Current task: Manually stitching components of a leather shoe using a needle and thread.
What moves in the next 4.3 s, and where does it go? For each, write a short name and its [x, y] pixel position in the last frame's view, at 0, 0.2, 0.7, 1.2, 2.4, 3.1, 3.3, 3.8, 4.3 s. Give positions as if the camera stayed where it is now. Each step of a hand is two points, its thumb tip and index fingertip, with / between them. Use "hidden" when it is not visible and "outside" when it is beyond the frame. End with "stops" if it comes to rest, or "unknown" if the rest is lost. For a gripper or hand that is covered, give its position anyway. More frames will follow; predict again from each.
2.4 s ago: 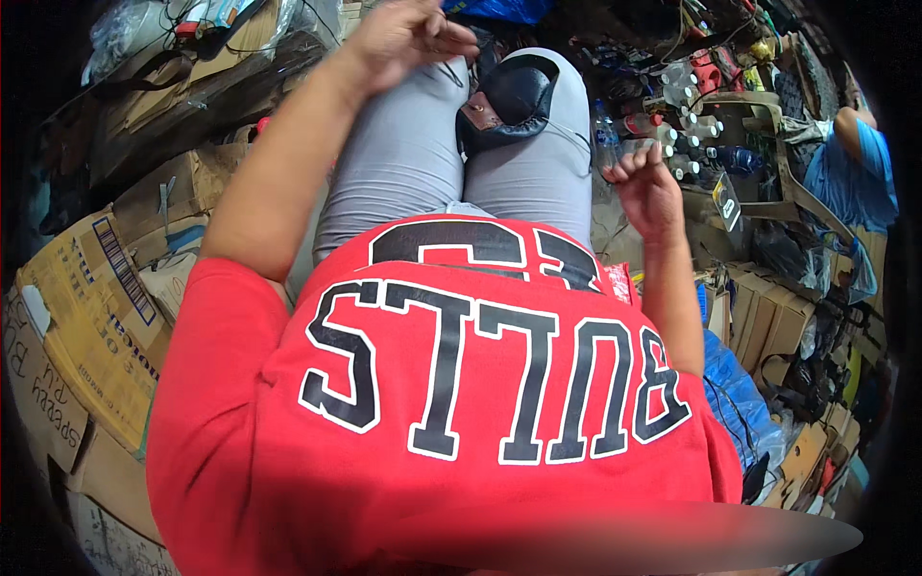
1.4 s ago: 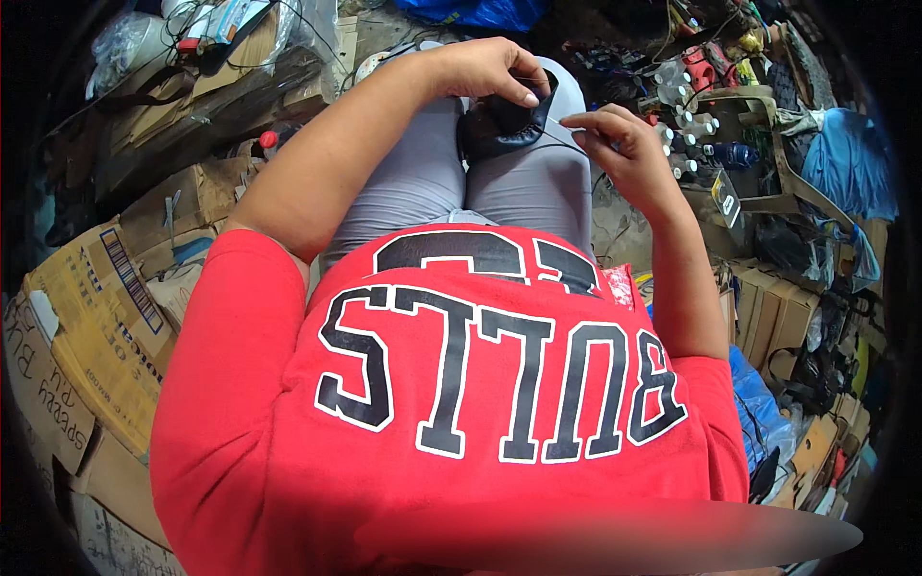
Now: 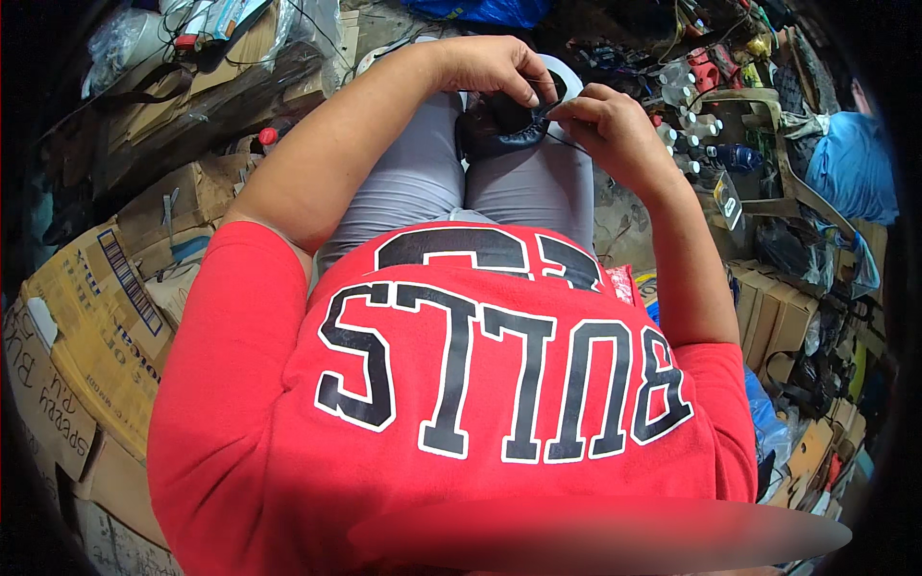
black leather shoe upper: [506, 117] [504, 117] [505, 117] [514, 110] [518, 111] [515, 111] [516, 111] [520, 110] [528, 115]
steel sewing needle: [549, 111] [546, 111] [546, 116] [533, 114] [541, 118] [530, 111] [527, 110] [520, 109] hidden
steel sewing needle: hidden hidden hidden [517, 90] [530, 114] [549, 120] [542, 121] [566, 119] hidden
long black thread: [568, 143] [566, 143] [563, 136] [554, 136] [507, 61] [501, 51] [505, 53] [510, 52] [579, 112]
left hand: [533, 110]/[551, 104] [539, 110]/[549, 105] [533, 116]/[552, 105] [485, 93]/[505, 83] [499, 113]/[518, 108] [518, 116]/[527, 105] [527, 119]/[528, 109] [511, 112]/[507, 104] [530, 112]/[528, 108]
right hand: [570, 126]/[557, 117] [570, 125]/[554, 115] [569, 130]/[554, 119] [562, 145]/[548, 124] [569, 129]/[550, 119] [555, 129]/[545, 112] [549, 120]/[547, 116] [564, 128]/[569, 128] [617, 92]/[622, 86]

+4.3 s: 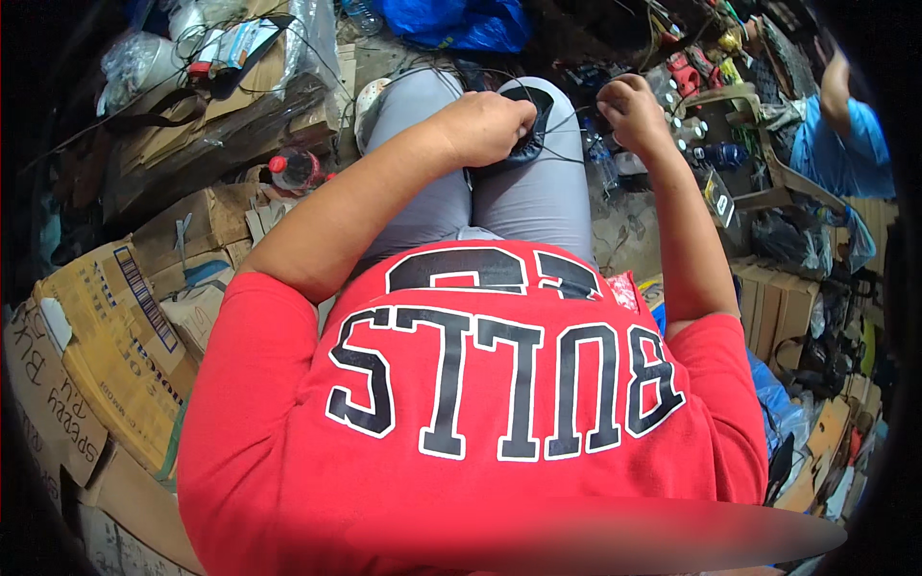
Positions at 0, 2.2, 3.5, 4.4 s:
black leather shoe upper: [519, 130] [495, 127] [497, 134] [496, 135]
long black thread: [565, 122] [532, 135] [551, 142] hidden
left hand: [520, 126]/[518, 123] [441, 133]/[430, 134] [517, 127]/[529, 118] [508, 131]/[533, 123]
right hand: [599, 100]/[602, 94] [566, 149]/[569, 158] [552, 142]/[542, 133] [552, 155]/[533, 140]

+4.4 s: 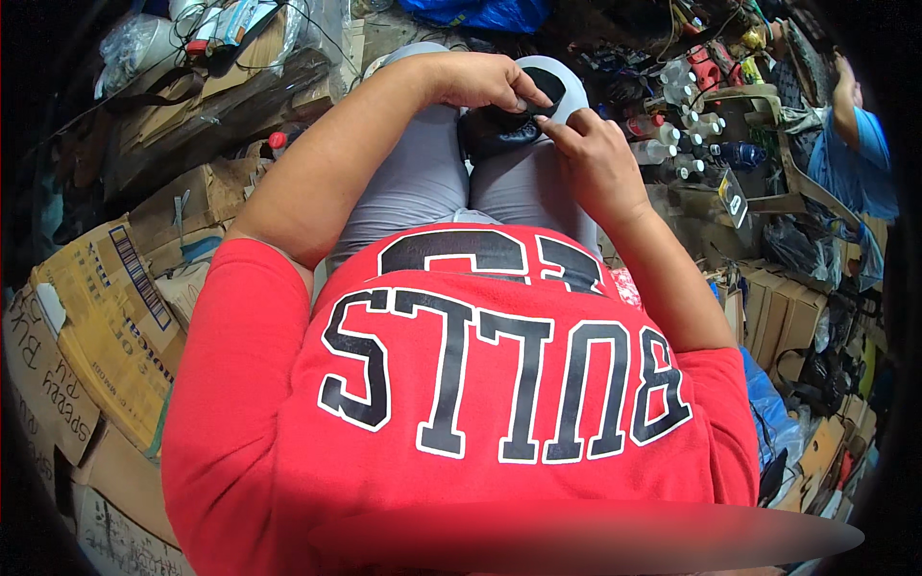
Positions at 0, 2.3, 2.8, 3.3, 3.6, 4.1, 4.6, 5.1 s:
long black thread: hidden hidden hidden [424, 85] [408, 83] [403, 194] stops
right hand: [565, 143]/[545, 126] [534, 102]/[548, 93] [546, 124]/[557, 125] [550, 108]/[562, 108] [554, 147]/[577, 163] [590, 152]/[578, 136] [573, 145]/[564, 131] [576, 141]/[565, 130]

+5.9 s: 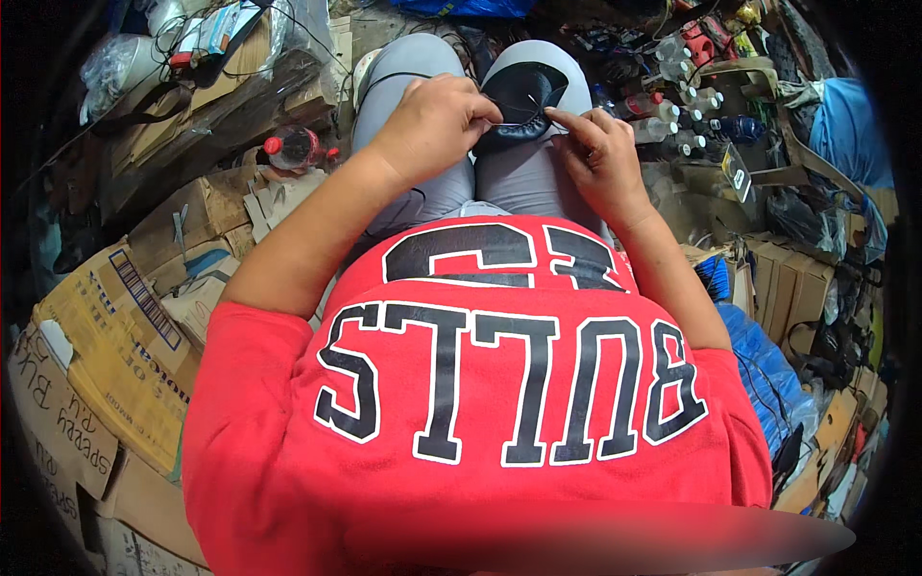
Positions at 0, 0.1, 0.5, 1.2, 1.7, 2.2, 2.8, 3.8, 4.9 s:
steel sewing needle: [503, 118] [505, 109] [529, 106] [541, 111] [549, 116] hidden hidden hidden hidden
steel sewing needle: [536, 104] [535, 103] [544, 108] [548, 111] [529, 104] [516, 104] hidden hidden hidden
long black thread: [403, 76] [391, 78] [400, 72] [401, 71] [406, 70] [564, 125] [581, 102] [575, 110] [546, 114]
left hand: [480, 123]/[498, 114] [479, 109]/[492, 100] [494, 111]/[516, 98] [510, 99]/[529, 98] [514, 113]/[522, 97] [501, 112]/[498, 107] [527, 108]/[530, 103] [491, 101]/[497, 95] [503, 106]/[508, 99]
right hand: [562, 142]/[550, 120] [564, 140]/[550, 116] [575, 118]/[553, 109] [582, 129]/[551, 110] [558, 122]/[547, 103] [578, 113]/[583, 119] [614, 92]/[616, 91] [661, 88]/[664, 75] [570, 114]/[570, 109]

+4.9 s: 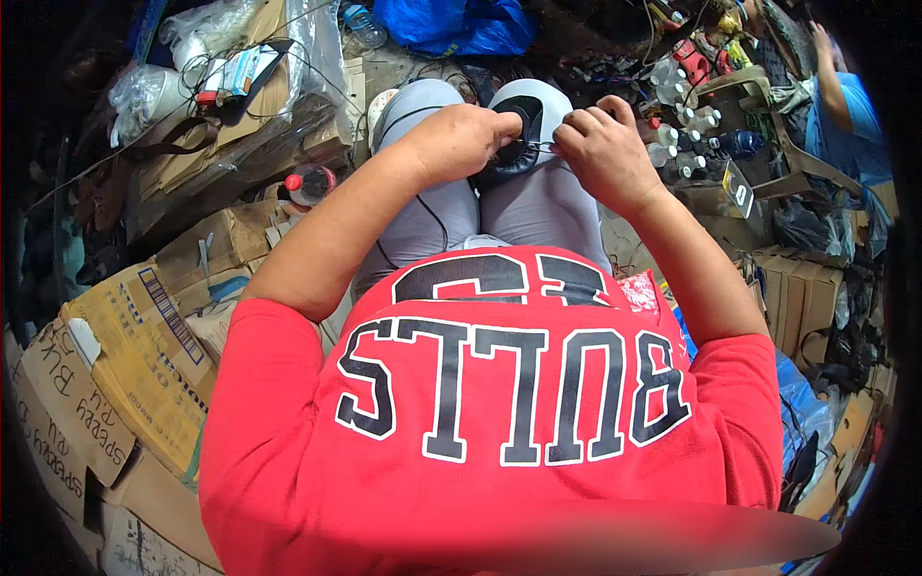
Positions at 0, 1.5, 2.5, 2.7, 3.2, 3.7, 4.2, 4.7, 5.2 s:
steel sewing needle: hidden hidden hidden [587, 125] [560, 130] [552, 141] [523, 140] [492, 139] hidden
long black thread: [542, 148] [474, 121] [566, 140] [570, 141] [577, 146] [580, 150] [559, 144] [536, 139] [534, 129]
left hand: [503, 143]/[506, 137] [74, 158]/[69, 156] [322, 102]/[321, 89] [506, 122]/[516, 88] [542, 135]/[540, 127] [541, 136]/[547, 131] [534, 144]/[553, 141] [478, 146]/[473, 128] [451, 40]/[446, 73]
right hand: [564, 147]/[565, 142] [775, 250]/[779, 246] [656, 153]/[647, 150] [596, 131]/[590, 121] [573, 133]/[566, 125] [568, 155]/[562, 142] [576, 143]/[557, 143] [565, 161]/[567, 149] [630, 100]/[628, 133]

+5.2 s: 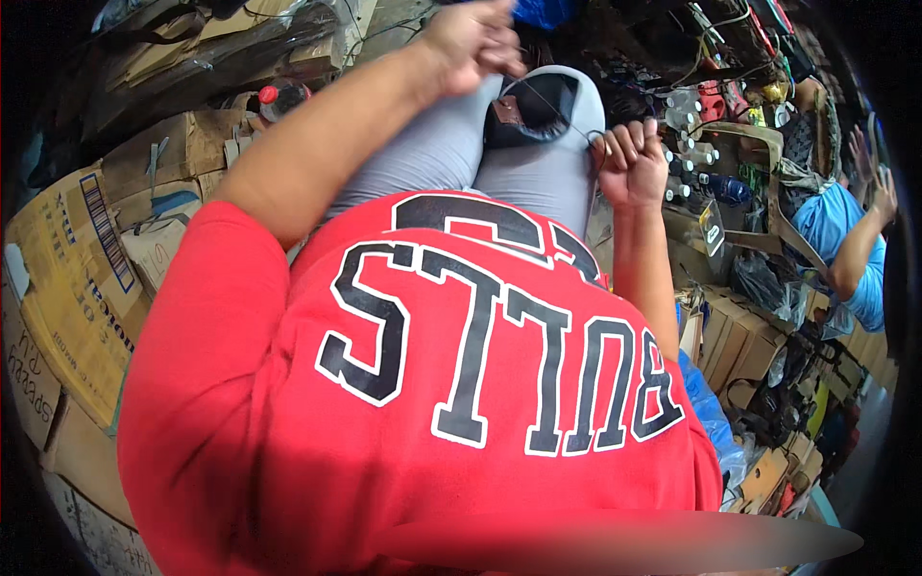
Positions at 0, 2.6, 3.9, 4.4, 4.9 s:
steel sewing needle: hidden hidden [594, 146] [572, 139] [571, 134]
long black thread: [555, 111] [476, 91] [579, 157] [447, 118] [445, 119]
right hand: [657, 120]/[643, 149] [575, 128]/[585, 151] [605, 160]/[602, 151] [585, 152]/[582, 142] [588, 152]/[583, 138]

